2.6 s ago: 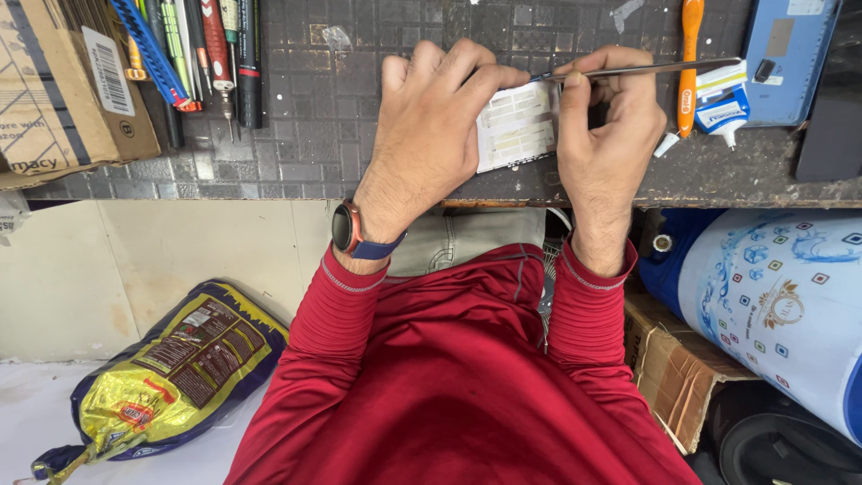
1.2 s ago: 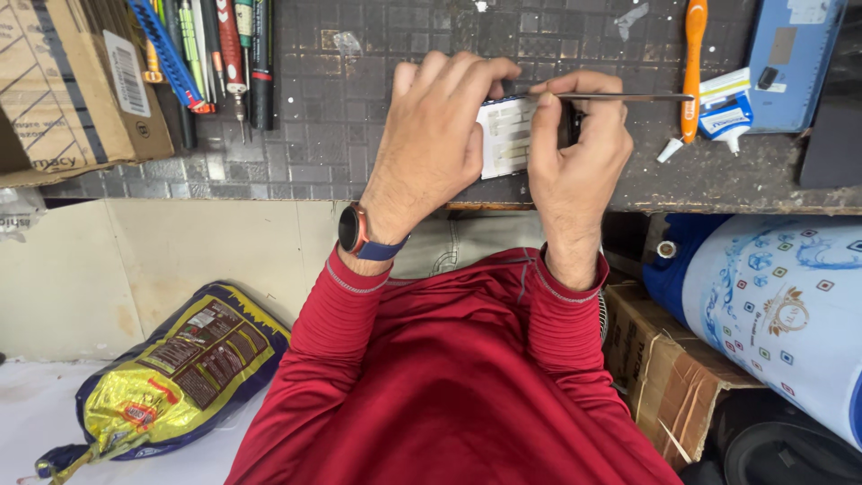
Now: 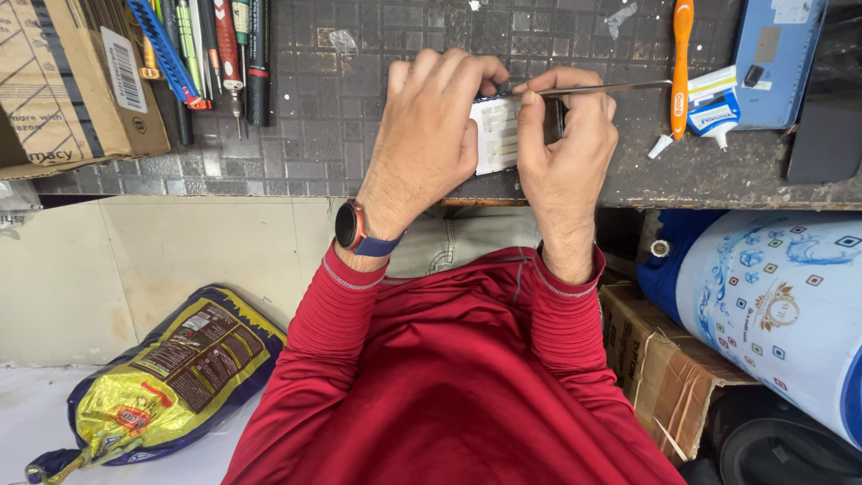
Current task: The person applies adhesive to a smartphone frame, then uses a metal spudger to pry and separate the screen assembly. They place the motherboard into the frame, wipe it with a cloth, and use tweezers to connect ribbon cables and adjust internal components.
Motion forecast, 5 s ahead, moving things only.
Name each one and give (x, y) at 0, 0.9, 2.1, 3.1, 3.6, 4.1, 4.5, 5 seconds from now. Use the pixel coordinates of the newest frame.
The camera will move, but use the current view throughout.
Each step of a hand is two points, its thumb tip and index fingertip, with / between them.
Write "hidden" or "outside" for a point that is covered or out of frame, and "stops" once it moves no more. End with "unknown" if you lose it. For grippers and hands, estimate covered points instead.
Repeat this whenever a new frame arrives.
metal tweezers: (582, 89) (586, 88) (579, 97) (568, 89) (560, 95) (560, 95) (563, 97) (554, 94)
left hand: (459, 120)/(495, 75) (462, 121)/(494, 79) (492, 182)/(479, 99) (490, 181)/(459, 99) stops
right hand: (533, 96)/(540, 87) (532, 96)/(539, 87) (527, 99)/(536, 89) (520, 99)/(524, 91) (515, 101)/(521, 95) (504, 103)/(508, 96) stops

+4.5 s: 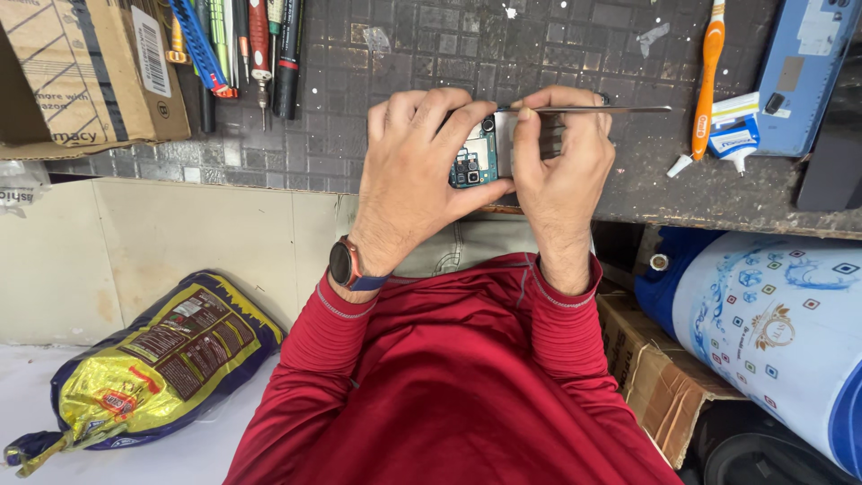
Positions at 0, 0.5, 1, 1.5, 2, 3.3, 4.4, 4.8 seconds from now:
opened smartphone frame: (508, 144) (507, 144) (507, 143) (502, 142) (524, 141) (524, 127) stops
metal tweezers: (586, 109) (577, 105) (575, 105) (568, 106) (698, 142) (660, 88) stops
small black phone component: (774, 102) (774, 102) (774, 102) (774, 102) (774, 102) (767, 102) (716, 191) (668, 208)
left hand: (504, 190)/(485, 107) (504, 188)/(485, 104) (503, 187)/(482, 105) (499, 188)/(483, 106) (507, 183)/(514, 102) (450, 150)/(464, 96) (471, 162)/(472, 93) (471, 159)/(471, 92)
right hand: (528, 113)/(534, 105) (526, 111)/(532, 103) (523, 109)/(528, 103) (520, 111)/(525, 107) (645, 131)/(640, 126) (774, 126)/(789, 93) (733, 198)/(720, 195) (676, 218)/(683, 212)

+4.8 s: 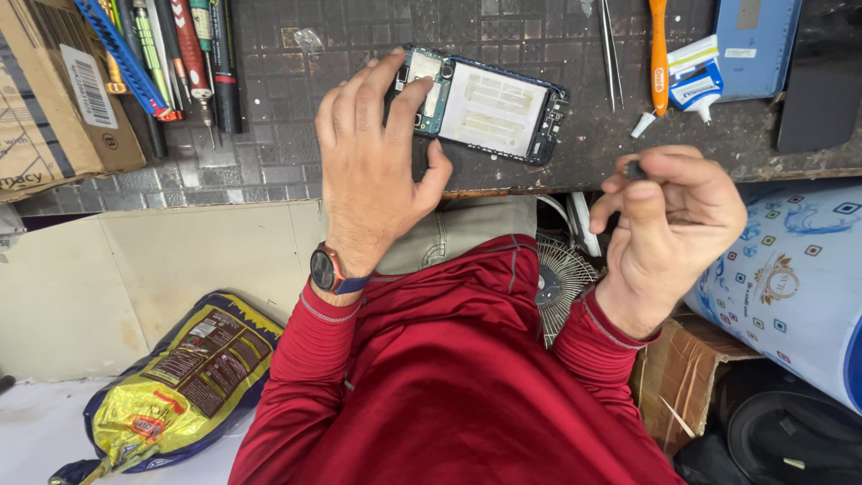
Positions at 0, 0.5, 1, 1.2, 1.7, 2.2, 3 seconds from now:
opened smartphone frame: (482, 105) (484, 105) (468, 117) stops
small black phone component: (634, 170) (592, 152) (558, 138) (550, 137) (534, 142) (532, 145) (535, 149)
left hand: (433, 148)/(419, 80) (438, 145)/(433, 97) (450, 154)/(434, 142) stops
right hand: (642, 180)/(652, 172) (606, 152)/(607, 148) (566, 140)/(574, 130) (559, 138)/(566, 124) (541, 142)/(546, 123) (538, 161)/(540, 138) (550, 162)/(549, 143)

